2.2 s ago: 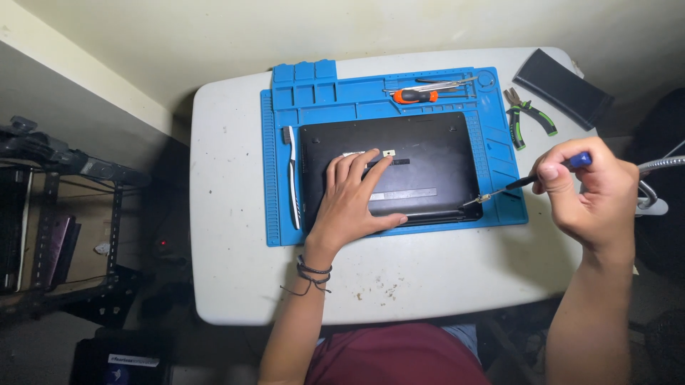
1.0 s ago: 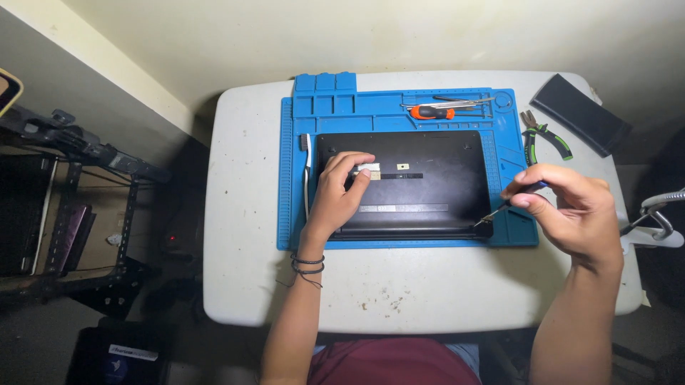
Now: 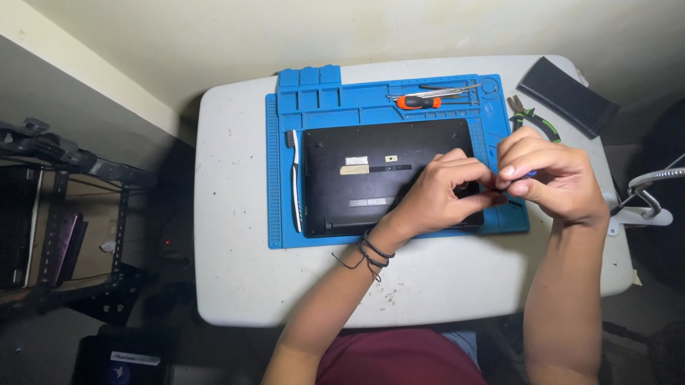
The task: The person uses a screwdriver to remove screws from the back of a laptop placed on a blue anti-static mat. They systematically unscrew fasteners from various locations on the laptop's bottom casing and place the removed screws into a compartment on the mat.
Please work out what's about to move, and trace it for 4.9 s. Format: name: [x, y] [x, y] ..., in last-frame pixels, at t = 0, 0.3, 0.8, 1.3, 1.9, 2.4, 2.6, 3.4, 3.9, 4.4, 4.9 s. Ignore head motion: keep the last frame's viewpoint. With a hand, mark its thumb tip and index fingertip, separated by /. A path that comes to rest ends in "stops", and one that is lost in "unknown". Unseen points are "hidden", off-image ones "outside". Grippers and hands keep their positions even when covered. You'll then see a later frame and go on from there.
long black screwdriver with blue cap: [505, 187] [509, 183] [502, 183] [499, 180] [501, 175] [497, 174] [496, 170] [519, 167] [498, 179] stops
left hand: [498, 197]/[490, 195] [503, 196]/[492, 194] [508, 198]/[490, 191] [497, 193]/[504, 185] [498, 191]/[503, 173] [496, 190]/[497, 178] [493, 189]/[489, 181] [491, 186]/[502, 170] [452, 211]/[454, 211] stops
right hand: [512, 187]/[505, 178] [529, 176]/[515, 168] [512, 175]/[503, 163] [514, 174]/[496, 150] [509, 172]/[496, 158] [513, 170]/[498, 157] [505, 163]/[515, 140] [548, 142]/[544, 126] [515, 153]/[506, 142] [517, 155]/[507, 145] [517, 156]/[507, 148]

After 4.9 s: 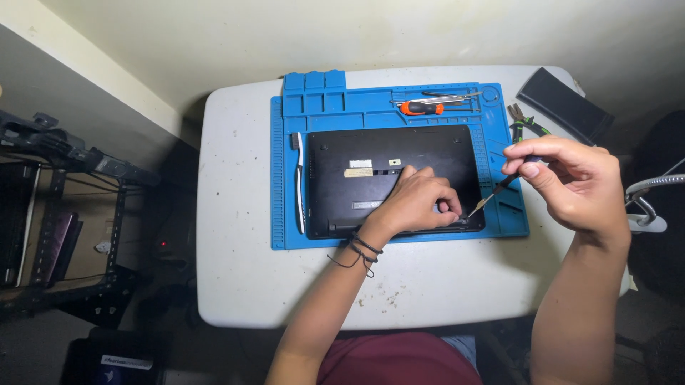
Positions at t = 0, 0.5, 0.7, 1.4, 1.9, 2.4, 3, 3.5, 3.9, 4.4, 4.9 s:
long black screwdriver with blue cap: [503, 185] [511, 181] [520, 169] [453, 148] [426, 157] [347, 198] [331, 210] [334, 205] [325, 200] [327, 204] [328, 197]
left hand: [456, 215]/[454, 219] [456, 221]/[462, 218] [459, 211]/[458, 215] [416, 183]/[415, 180] [388, 172]/[399, 169] [352, 164]/[357, 158] [349, 165]/[357, 161] [341, 204]/[348, 208] [342, 207]/[343, 199] [336, 203]/[335, 201] [342, 201]/[340, 198]
right hand: [523, 161]/[512, 153] [536, 158]/[528, 147] [558, 140]/[554, 126] [481, 119]/[477, 103] [453, 122]/[451, 109] [360, 176]/[354, 171] [341, 198]/[330, 204] [335, 190]/[320, 195] [323, 181]/[319, 179] [321, 193]/[306, 186] [327, 179]/[310, 170]

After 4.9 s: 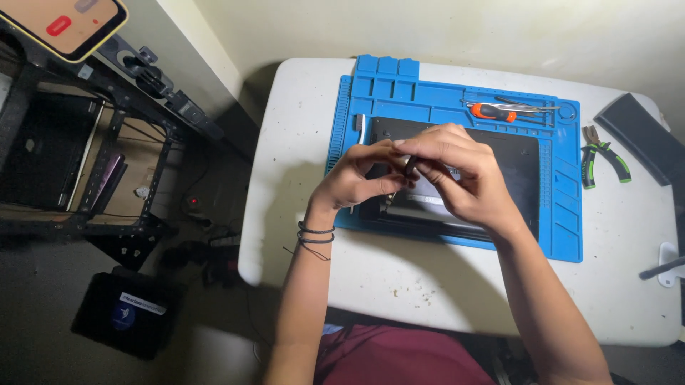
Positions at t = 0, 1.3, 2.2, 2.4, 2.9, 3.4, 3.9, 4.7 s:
long black screwdriver with blue cap: [404, 180] [412, 170] [410, 171] [409, 168] [416, 171] [422, 166] [524, 131] [494, 150]
left hand: [411, 186]/[411, 183] [417, 182]/[413, 169] [419, 181]/[419, 173] [411, 177]/[420, 170] [408, 171]/[422, 169] [397, 163]/[414, 165] [427, 181]/[431, 175] [419, 194]/[422, 199]
right hand: [413, 160]/[398, 149] [416, 160]/[413, 139] [410, 163]/[412, 127] [412, 154]/[407, 129] [424, 153]/[420, 128] [435, 145]/[432, 121] [591, 96]/[607, 66] [532, 115]/[536, 99]

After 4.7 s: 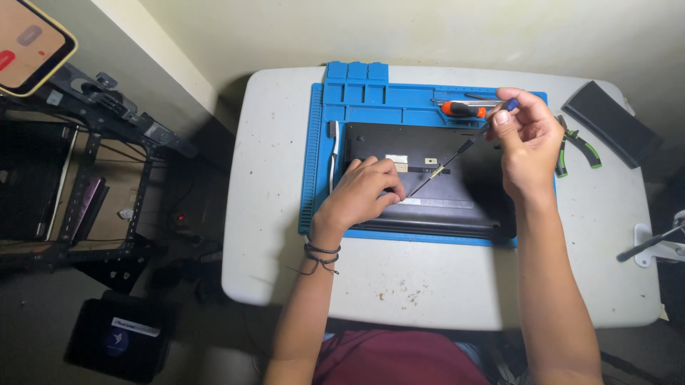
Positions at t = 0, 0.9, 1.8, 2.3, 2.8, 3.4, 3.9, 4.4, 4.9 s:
long black screwdriver with blue cap: [464, 148] [462, 136] [450, 133] [446, 135] [450, 136] [442, 145] [372, 181] [362, 195] [499, 153]
left hand: [397, 196]/[401, 201] [421, 167]/[424, 165] [418, 168]/[414, 167] [420, 166]/[409, 156] [421, 170]/[419, 161] [395, 156]/[405, 158] [357, 162]/[376, 173] [367, 185]/[367, 197] [369, 158]/[371, 151]
right hand: [497, 111]/[500, 94] [489, 109]/[495, 88] [463, 112]/[467, 93] [470, 107]/[474, 89] [476, 103]/[480, 83] [476, 109]/[477, 88] [381, 158]/[376, 148] [375, 181]/[367, 180] [551, 132]/[549, 126]

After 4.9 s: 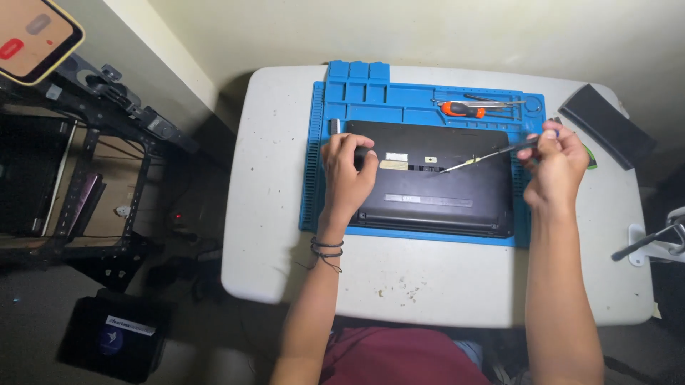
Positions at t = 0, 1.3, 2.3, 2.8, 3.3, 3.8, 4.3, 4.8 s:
long black screwdriver with blue cap: [497, 153] [491, 141] [510, 143] [504, 153] [501, 162] [498, 169] [502, 169] [506, 166]
black laptop: [428, 178] [434, 166] [434, 164] [431, 165] [432, 165] [433, 163] [430, 164] [435, 160]
left hand: [370, 155]/[372, 148] [374, 147]/[375, 133] [400, 163]/[396, 148] [428, 215]/[440, 186] [430, 195]/[436, 205] [432, 195]/[451, 199] [427, 195]/[457, 202] [460, 186]/[456, 192]
right hand: [548, 133]/[546, 127] [535, 117]/[534, 111] [571, 117]/[573, 112] [559, 134]/[554, 134] [541, 140]/[541, 133] [530, 136]/[525, 134] [530, 136]/[525, 134] [538, 129]/[533, 127]

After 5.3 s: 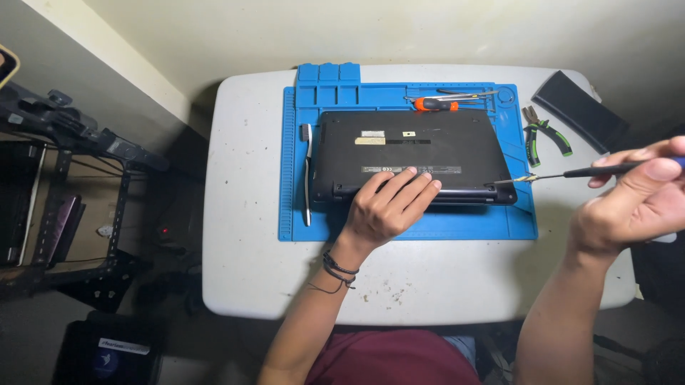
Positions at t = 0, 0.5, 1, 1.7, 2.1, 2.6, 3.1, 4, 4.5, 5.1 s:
long black screwdriver with blue cap: [589, 171] [605, 178] [602, 182] [579, 178] [556, 174] [535, 182] [542, 186] [535, 181] [536, 180] [545, 183]
left hand: [431, 183]/[436, 184] [430, 183]/[434, 184] [430, 184]/[433, 184] [424, 188]/[432, 189] [426, 189]/[432, 195] [411, 192]/[433, 200] [413, 195]/[441, 199] [405, 198]/[446, 199] [404, 203]/[445, 201] [427, 212]/[444, 202]
right hand: [666, 159]/[658, 139] [682, 160]/[648, 176] [668, 167]/[650, 154] [641, 163]/[638, 152] [583, 156]/[584, 139] [551, 170]/[542, 161] [552, 180]/[551, 167] [546, 170]/[541, 160] [537, 186]/[538, 163] [567, 167]/[557, 171]

